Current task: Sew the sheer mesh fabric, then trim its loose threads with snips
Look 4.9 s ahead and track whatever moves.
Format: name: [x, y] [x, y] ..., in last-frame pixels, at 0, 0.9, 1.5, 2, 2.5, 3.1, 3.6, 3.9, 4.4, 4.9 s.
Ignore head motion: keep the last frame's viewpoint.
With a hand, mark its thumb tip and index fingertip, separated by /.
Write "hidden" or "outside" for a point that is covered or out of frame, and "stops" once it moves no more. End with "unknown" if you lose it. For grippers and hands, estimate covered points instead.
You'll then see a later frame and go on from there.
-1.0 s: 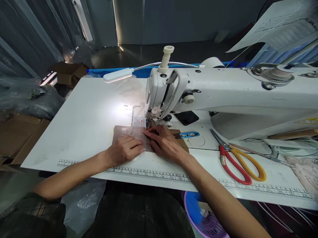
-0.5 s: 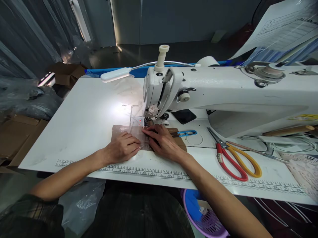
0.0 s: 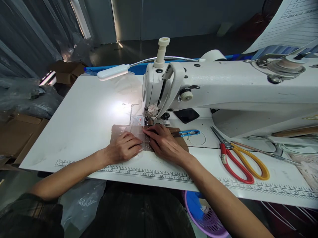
sheer pale pink mesh fabric: [131, 115] [132, 113] [131, 112] [132, 111] stops
left hand: [142, 148]/[141, 147] [137, 133]/[134, 133] [140, 133]/[141, 125] [140, 134]/[143, 125] [141, 133]/[143, 124] [141, 130]/[144, 122] [141, 130]/[144, 122] [143, 131]/[143, 130] [143, 135]/[145, 129] [146, 130]/[144, 124]
right hand: [151, 137]/[140, 131] [152, 142]/[141, 139] [151, 141]/[140, 139] [152, 141]/[141, 138] [152, 141]/[142, 136] [152, 139]/[143, 133] [152, 139]/[143, 133] [152, 138]/[142, 134] [152, 138]/[142, 130] [153, 135]/[146, 125]

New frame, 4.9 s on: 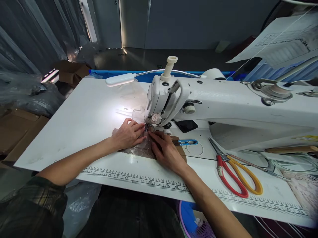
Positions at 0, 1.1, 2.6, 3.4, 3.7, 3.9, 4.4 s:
left hand: [146, 136]/[144, 130] [144, 142]/[143, 143] [141, 147]/[142, 146] [140, 149]/[142, 145] [140, 149]/[142, 142] [141, 148]/[142, 140] [140, 144]/[144, 135]

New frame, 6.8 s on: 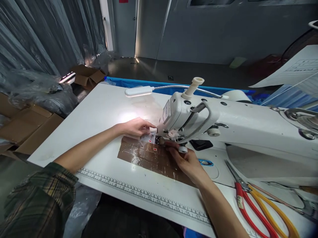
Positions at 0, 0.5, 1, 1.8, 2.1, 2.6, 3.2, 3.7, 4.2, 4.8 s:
sheer pale pink mesh fabric: [144, 115] [143, 116] [142, 117] [142, 118] [142, 119] [142, 120] [131, 149] [120, 174] [125, 174] [127, 173]
blue thread snips: [204, 163] [204, 163] [193, 161] [155, 144] [153, 142] [155, 140] [197, 200] [145, 236] outside outside
left hand: [147, 134]/[154, 131] [142, 132]/[148, 129] [143, 136]/[149, 128] [146, 137]/[148, 130] [147, 137]/[148, 131] [145, 136]/[150, 128] [132, 183]/[130, 185] outside [110, 221]/[114, 212] outside/[121, 227]
right hand: [169, 147]/[164, 147] [169, 148]/[163, 147] [196, 163]/[190, 154] [156, 139]/[154, 151] [154, 137]/[150, 148] [156, 138]/[151, 147] [183, 194]/[175, 189] [131, 232]/[132, 228] outside outside

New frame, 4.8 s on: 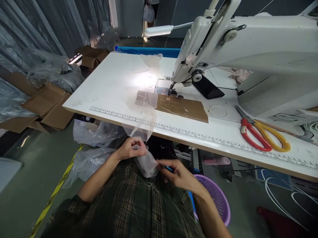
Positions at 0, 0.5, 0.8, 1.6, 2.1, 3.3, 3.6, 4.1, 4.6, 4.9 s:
sheer pale pink mesh fabric: [146, 114] [142, 112] [141, 110] [142, 113] [140, 111] [141, 112] [139, 113] [138, 112] [140, 116] [140, 113]
blue thread snips: [167, 168] [145, 148] [142, 142] [145, 149] [154, 139] [185, 159] [184, 161] [191, 170] [163, 149] [154, 158]
left hand: [148, 152]/[142, 150] [139, 149]/[142, 150] [136, 148]/[139, 150] [137, 143]/[138, 145] unknown
right hand: [155, 166]/[149, 165] [145, 142]/[142, 154] [143, 140]/[142, 151] [139, 148]/[139, 152] [140, 136]/[146, 138] [178, 155]/[176, 158] [167, 160]/[166, 148] [176, 173]/[169, 167] [149, 147]/[147, 146] [144, 156]/[139, 156]

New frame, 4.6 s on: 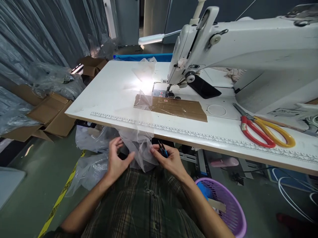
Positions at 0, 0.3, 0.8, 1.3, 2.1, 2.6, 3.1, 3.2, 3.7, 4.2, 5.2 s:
sheer pale pink mesh fabric: [139, 119] [138, 116] [136, 119] [144, 116] [149, 110] [147, 115] [145, 112] [145, 113] [145, 112] [145, 115] [147, 112]
blue thread snips: [163, 150] [156, 160] [150, 160] [166, 142] [162, 148] [158, 154] [147, 147] [144, 144] [143, 144] [151, 156] [159, 141]
left hand: [134, 154]/[126, 140] [141, 160]/[146, 149] [127, 146]/[127, 141] [153, 109]/[160, 99] [140, 120]/[146, 118] [148, 148]/[146, 149] [141, 146]/[144, 147] [141, 146]/[143, 147] [141, 145]/[140, 150] [140, 146]/[141, 146] [137, 144]/[142, 136]
right hand: [149, 149]/[147, 149] [145, 159]/[140, 159] [140, 160]/[140, 165] [153, 140]/[153, 144] [150, 147]/[148, 150] [148, 157]/[150, 160] [147, 143]/[148, 155] [145, 143]/[150, 155] [143, 143]/[146, 154] [143, 156]/[147, 161] [147, 137]/[145, 143]

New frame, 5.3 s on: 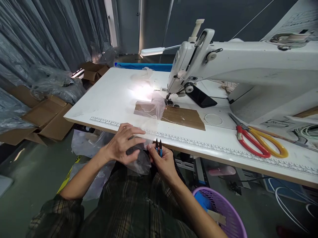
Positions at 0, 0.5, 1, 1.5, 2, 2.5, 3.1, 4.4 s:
sheer pale pink mesh fabric: [148, 119] [148, 119] [149, 119] [147, 116] [143, 127] [141, 125] stops
blue thread snips: [159, 148] [166, 148] [169, 147] [173, 141] [173, 141] [168, 156] [155, 155] [158, 149]
left hand: [137, 147]/[146, 142] [140, 147]/[145, 142] [146, 150]/[158, 140] [163, 129]/[167, 129] [151, 139]/[147, 141] [152, 150]/[152, 138] [150, 153]/[152, 141] [152, 154]/[151, 137]
right hand: [147, 144]/[145, 150] [153, 143]/[150, 149] [156, 143]/[155, 151] [159, 136]/[162, 138] [158, 140]/[156, 141] [155, 152]/[152, 149] [157, 153]/[151, 159] [157, 152]/[152, 155]

